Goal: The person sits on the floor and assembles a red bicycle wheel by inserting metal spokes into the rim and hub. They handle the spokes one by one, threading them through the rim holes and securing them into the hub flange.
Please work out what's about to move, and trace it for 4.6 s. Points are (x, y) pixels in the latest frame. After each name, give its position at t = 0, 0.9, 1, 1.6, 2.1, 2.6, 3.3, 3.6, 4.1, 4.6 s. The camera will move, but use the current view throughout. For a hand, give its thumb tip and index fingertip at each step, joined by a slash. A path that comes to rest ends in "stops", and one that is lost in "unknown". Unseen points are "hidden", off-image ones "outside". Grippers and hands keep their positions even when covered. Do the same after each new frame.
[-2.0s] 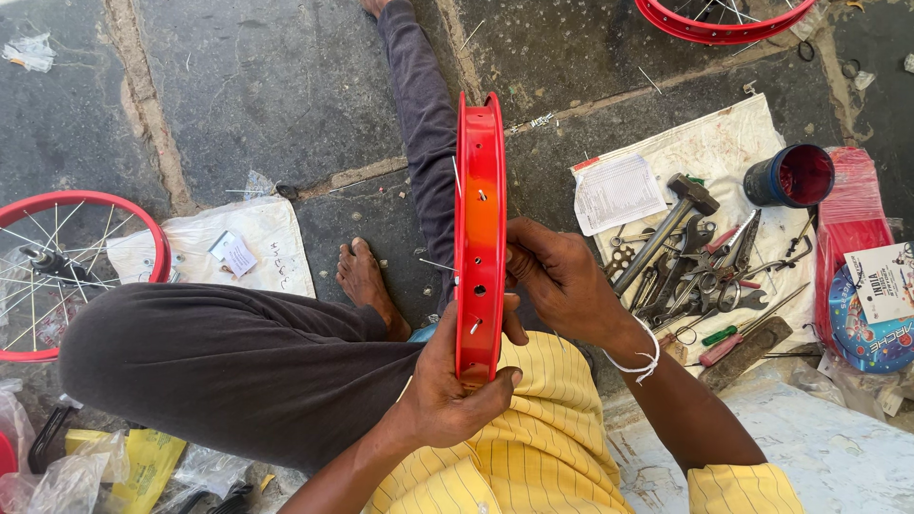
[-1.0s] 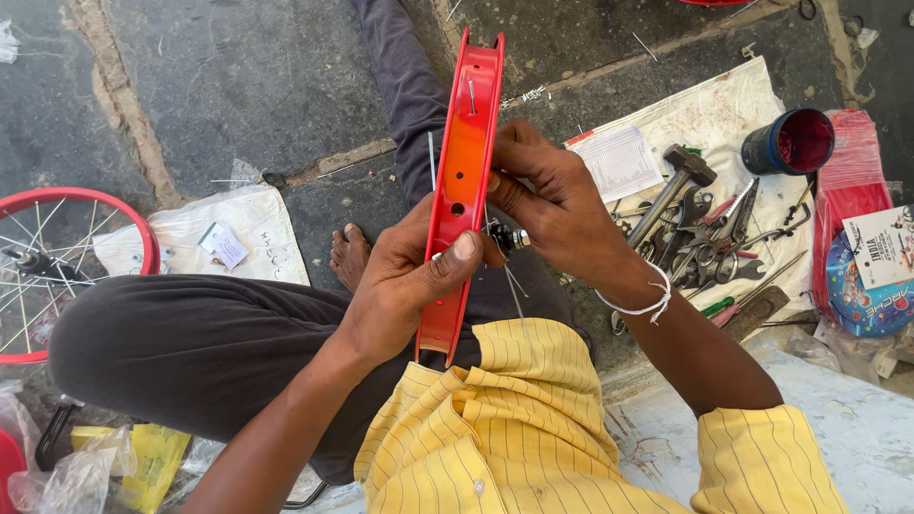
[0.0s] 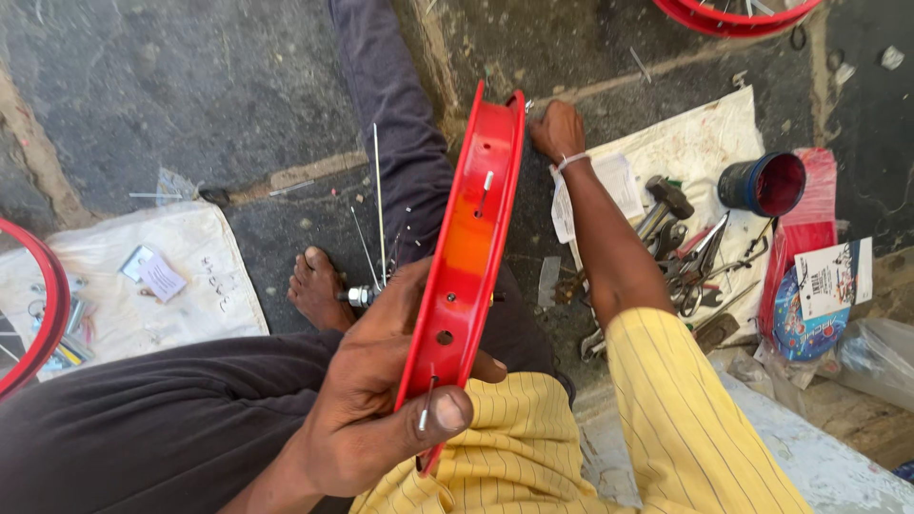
red wheel rim with hub and loose spokes: (460, 271) (487, 358) (485, 355) (490, 346) (491, 345) (499, 346) (498, 346) (468, 275) (473, 241) (476, 292)
small silver spoke nipple: hidden (575, 216) (570, 216) (568, 236) (579, 207) (567, 217) (545, 235) (484, 175) (480, 150) (508, 164)
left hand: (465, 406)/(490, 373) (531, 463)/(534, 403) (531, 459)/(534, 400) (541, 450)/(547, 397) (542, 454)/(548, 390) (545, 457)/(551, 398) (522, 466)/(538, 401) (484, 405)/(502, 354) (499, 354)/(508, 321) (541, 338)/(543, 292)
right hand: (533, 114)/(548, 118) (567, 236)/(553, 217) (565, 243)/(549, 216) (521, 240)/(547, 182) (546, 220)/(575, 181) (572, 192)/(608, 185) (616, 41)/(608, 58) (547, 103)/(555, 92) (545, 83)/(549, 83) (549, 329)/(552, 335)

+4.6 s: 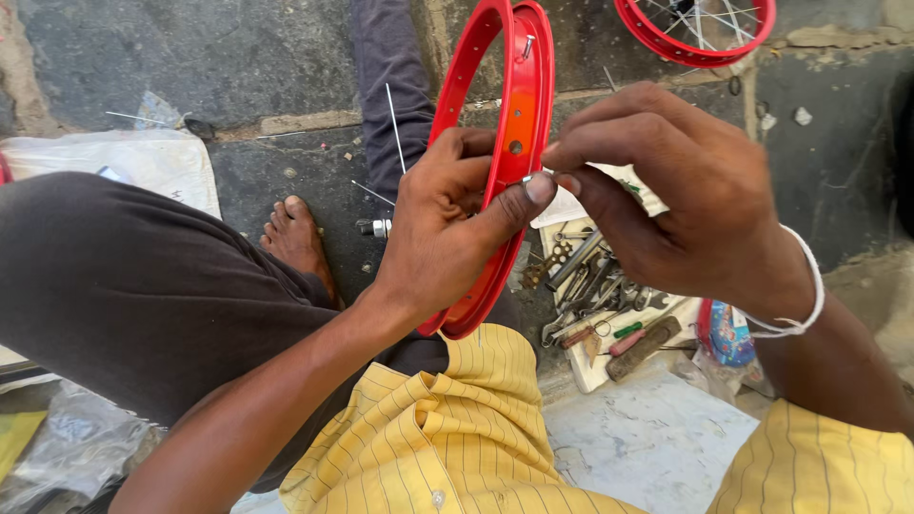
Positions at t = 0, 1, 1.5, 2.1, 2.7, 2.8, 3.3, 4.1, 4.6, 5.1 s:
red wheel rim with hub and loose spokes: (488, 164) (447, 175) (448, 178) (466, 182) (335, 236) (331, 218) (302, 202) (285, 173) (275, 163) (297, 167)
small silver spoke nipple: (530, 40) (515, 54) (517, 58) (541, 69) (428, 72) (407, 72) (289, 75) hidden hidden hidden
small silver spoke nipple: (547, 171) (542, 184) (520, 195) (539, 206) (278, 306) (278, 262) (281, 243) (236, 108) (230, 93) (283, 95)
left hand: (545, 193)/(541, 176) (541, 204)/(542, 178) (540, 207)/(539, 182) (543, 218)/(547, 182) (352, 302)/(380, 260) (343, 261)/(370, 236) (318, 238)/(339, 209) (336, 266)/(287, 239) (335, 259)/(284, 229) (366, 267)/(322, 207)
right hand: (558, 168)/(568, 147) (540, 199)/(597, 184) (539, 190)/(574, 172) (534, 214)/(534, 184) (419, 254)/(432, 216) (408, 255)/(419, 216) (359, 273)/(375, 211) (343, 255)/(338, 212) (332, 209)/(348, 211) (321, 213)/(297, 202)

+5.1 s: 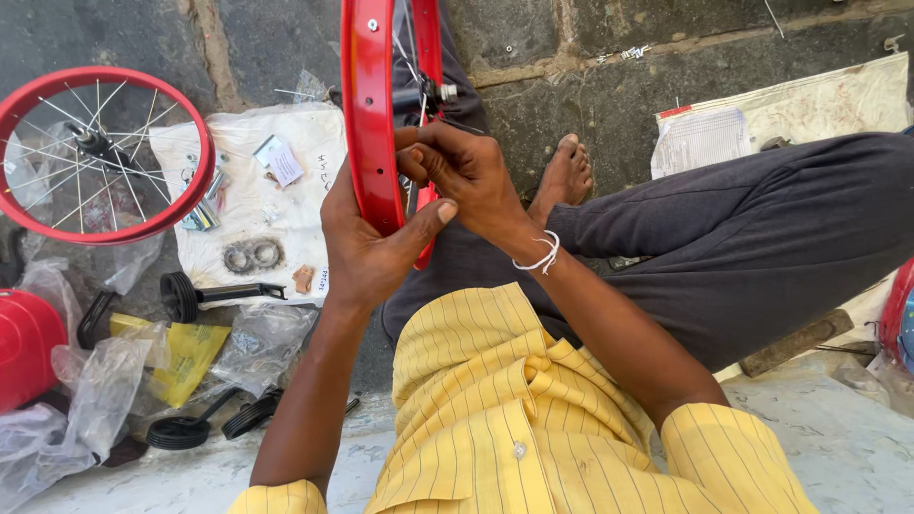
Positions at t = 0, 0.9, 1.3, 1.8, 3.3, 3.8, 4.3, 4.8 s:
red wheel rim with hub and loose spokes: (390, 103) (392, 123) (396, 124) (392, 118) (369, 69) (368, 111) (368, 112) (376, 104)
left hand: (448, 203)/(409, 142) (450, 208)/(402, 174) (458, 210)/(413, 165) (458, 207)/(418, 169) (444, 153)/(403, 103) (459, 144)/(408, 72) (474, 140)/(413, 72) (462, 131)/(424, 86)
right hand: (413, 151)/(394, 141) (421, 164)/(405, 160) (430, 166)/(416, 170) (425, 176)/(418, 178) outside (394, 90)/(334, 83) (396, 85)/(364, 78) (382, 97)/(359, 77)

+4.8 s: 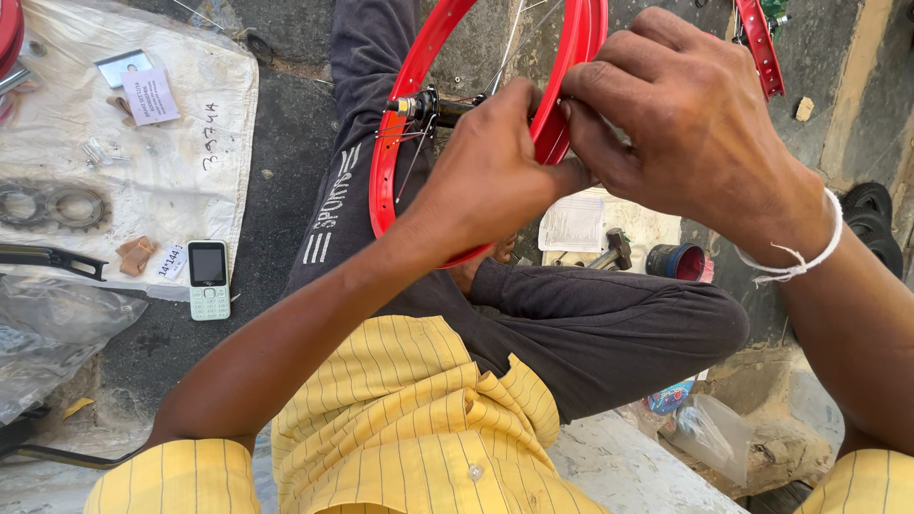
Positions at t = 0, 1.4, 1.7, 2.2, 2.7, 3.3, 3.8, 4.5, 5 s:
red wheel rim with hub and loose spokes: (488, 107) (482, 110) (483, 109) (488, 107) (489, 107) (489, 108) (488, 113) (488, 112) (517, 113)
left hand: (583, 170)/(547, 116) (566, 173)/(563, 105) (568, 174)/(562, 107) (573, 173)/(558, 111) (573, 177)/(563, 114) (573, 177)/(562, 120) (566, 158)/(559, 117) (563, 164)/(559, 120) (513, 236)/(515, 171)
right hand: (573, 113)/(572, 87) (594, 117)/(576, 98) (589, 106)/(574, 90) (587, 97)/(591, 50) (573, 106)/(586, 45) (587, 96)/(608, 80) (591, 100)/(613, 89) (582, 105)/(596, 89) (587, 88)/(589, 76)

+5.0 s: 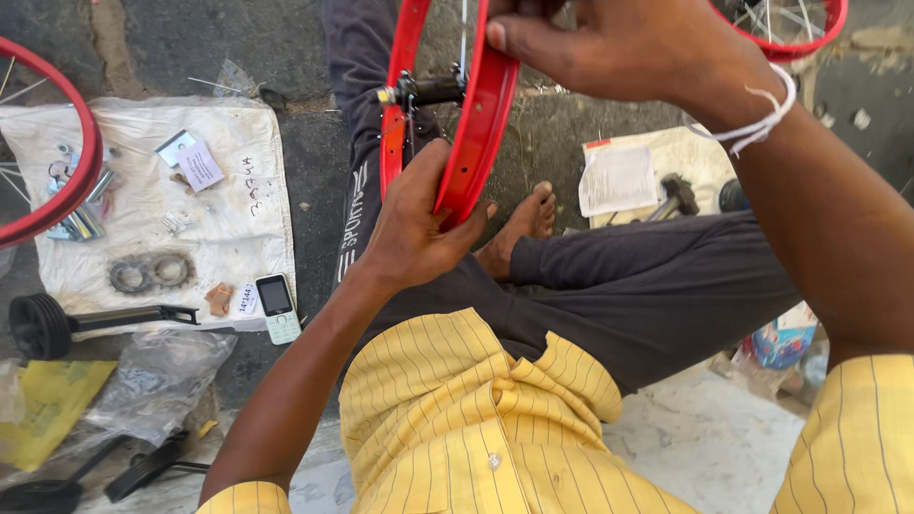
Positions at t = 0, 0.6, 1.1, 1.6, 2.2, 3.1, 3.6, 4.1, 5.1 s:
red wheel rim with hub and loose spokes: (450, 89) (426, 76) (430, 85) (432, 86) (439, 70) (431, 72) (428, 94) (427, 97) (453, 113)
small silver spoke nipple: hidden (431, 25) (445, 28) (441, 43) (441, 9) outside hidden hidden hidden
small silver spoke nipple: hidden hidden hidden hidden hidden hidden (462, 130) (466, 144) (473, 49)
left hand: (492, 207)/(474, 144) (467, 191)/(442, 140) (477, 186)/(456, 171) (479, 207)/(453, 165) (478, 199)/(457, 159) (491, 163)/(462, 106) (495, 183)/(469, 107) (494, 189)/(472, 113) (411, 181)/(392, 135)
right hand: (500, 42)/(505, 28) (454, 113)/(454, 84) (445, 139)/(436, 100) (439, 145)/(434, 107) (533, 106)/(539, 103) (518, 40)/(510, 24) (486, 135)/(459, 97) (474, 150)/(473, 134) (445, 171)/(420, 146)

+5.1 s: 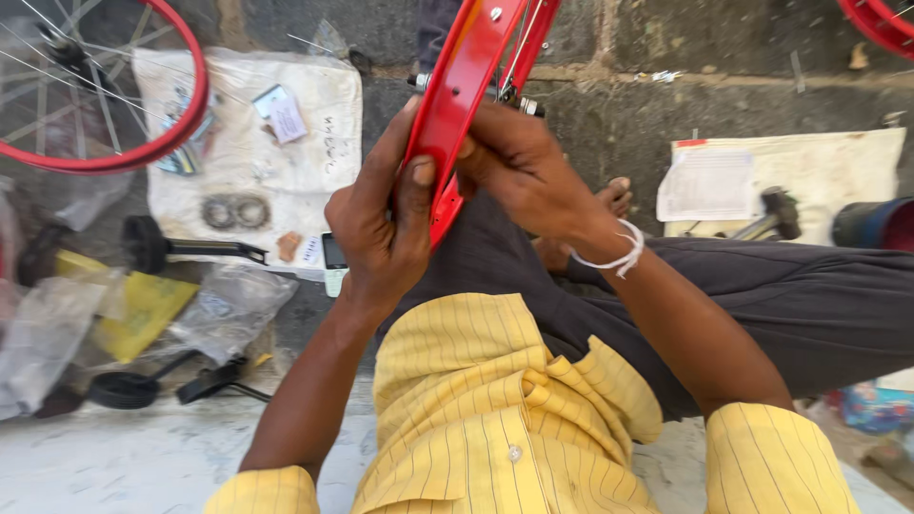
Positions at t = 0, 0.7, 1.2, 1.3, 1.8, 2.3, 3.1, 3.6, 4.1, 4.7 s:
red wheel rim with hub and loose spokes: (471, 89) (460, 102) (465, 95) (463, 94) (470, 111) (477, 97) (494, 103) (484, 99) (476, 37) (481, 48)
small silver spoke nipple: (496, 13) (397, 46) (408, 36) (423, 30) hidden hidden hidden hidden hidden hidden
left hand: (419, 163)/(404, 111) (350, 192)/(328, 141) (363, 188)/(339, 131) (373, 184)/(351, 130) (462, 112)/(452, 87) (459, 114)/(448, 113) (396, 126)/(391, 118) outside (485, 152)/(453, 127) (514, 180)/(458, 88)
right hand: (457, 154)/(436, 124) (409, 183)/(378, 146) (416, 179)/(396, 141) (455, 158)/(456, 131) (467, 21)/(475, 35) outside (429, 6)/(461, 31) outside unknown

